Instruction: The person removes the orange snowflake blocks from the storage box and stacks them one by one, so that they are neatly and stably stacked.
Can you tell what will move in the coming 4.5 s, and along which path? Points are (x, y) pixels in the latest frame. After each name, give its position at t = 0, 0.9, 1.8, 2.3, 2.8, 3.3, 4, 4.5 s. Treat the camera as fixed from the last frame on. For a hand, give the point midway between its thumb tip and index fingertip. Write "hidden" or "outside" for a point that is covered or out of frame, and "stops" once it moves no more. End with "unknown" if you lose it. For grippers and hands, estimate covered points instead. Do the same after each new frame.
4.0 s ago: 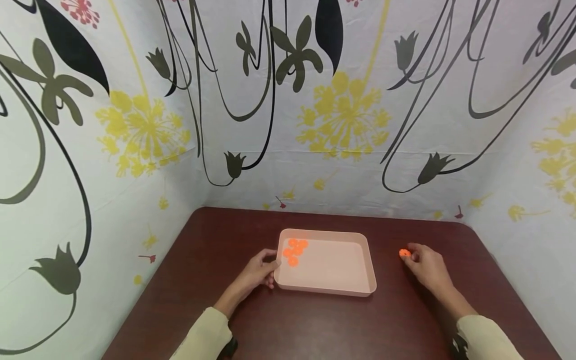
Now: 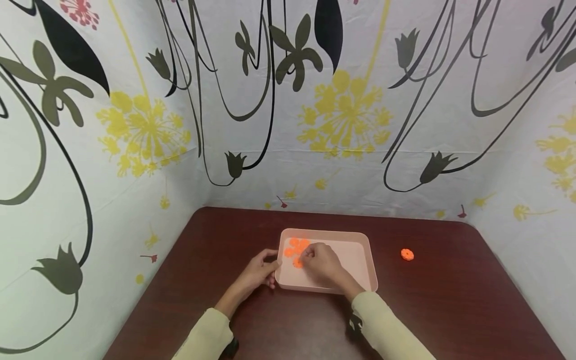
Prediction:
orange snowflake block: (298, 263) (369, 242) (407, 252) stops
right hand: (307, 260) (378, 241) (417, 252) (418, 254) (388, 241) (333, 244) (305, 252) (304, 254)

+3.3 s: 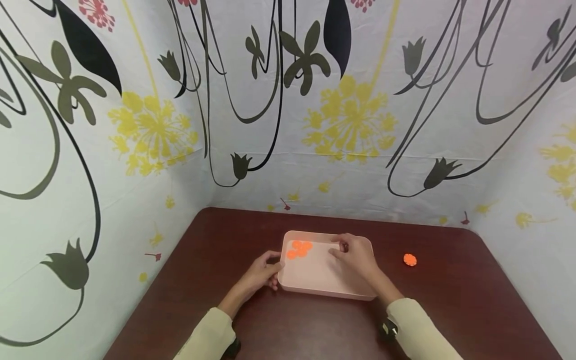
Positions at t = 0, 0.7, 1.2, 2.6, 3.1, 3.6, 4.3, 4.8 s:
orange snowflake block: (301, 252) (301, 252) (303, 254) (344, 239) (404, 249) (409, 258) stops
right hand: (336, 246) (308, 255) (307, 256) (349, 240) (411, 251) (415, 259) (402, 247) (361, 245)

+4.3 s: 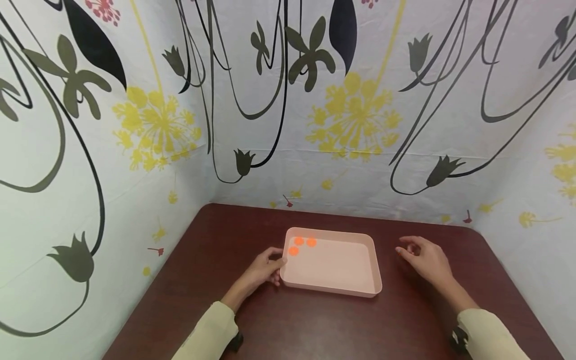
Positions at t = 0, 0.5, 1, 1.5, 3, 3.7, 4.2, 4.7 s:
orange snowflake block: (311, 242) (311, 242) (311, 242) (311, 242) (314, 242) (324, 234) (363, 235) (401, 245)
right hand: (404, 245) (363, 242) (332, 245) (319, 244) (320, 247) (329, 237) (368, 238) (407, 247)

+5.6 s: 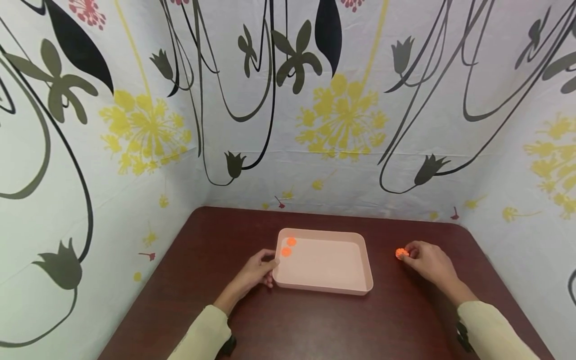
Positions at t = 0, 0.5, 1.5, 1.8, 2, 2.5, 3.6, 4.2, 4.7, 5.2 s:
orange snowflake block: (286, 252) (286, 252) (286, 252) (286, 252) (286, 252) (286, 252) (286, 251) (307, 247) (350, 242) (391, 241)
right hand: (409, 256) (403, 245) (328, 236) (309, 245) (299, 248) (290, 252) (292, 252) (313, 249) (355, 244) (398, 244)

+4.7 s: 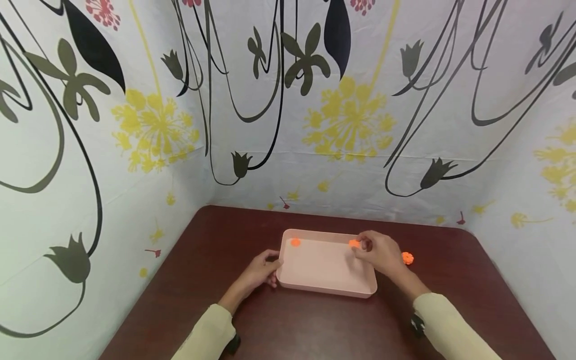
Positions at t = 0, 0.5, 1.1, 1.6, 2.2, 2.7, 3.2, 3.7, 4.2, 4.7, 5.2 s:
orange snowflake block: (355, 244) (397, 244) (407, 254) stops
right hand: (360, 246) (404, 247) (414, 259) (414, 259) (397, 242) (371, 235) (340, 236) (312, 243) (304, 247) stops

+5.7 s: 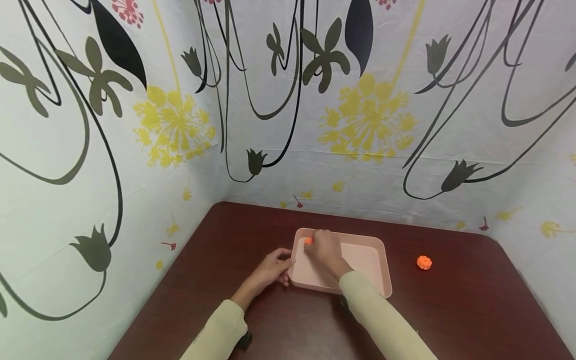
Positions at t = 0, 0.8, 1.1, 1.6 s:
orange snowflake block: (308, 241) (355, 234) (386, 233) (417, 252)
right hand: (317, 247) (360, 238) (391, 238) (424, 255)

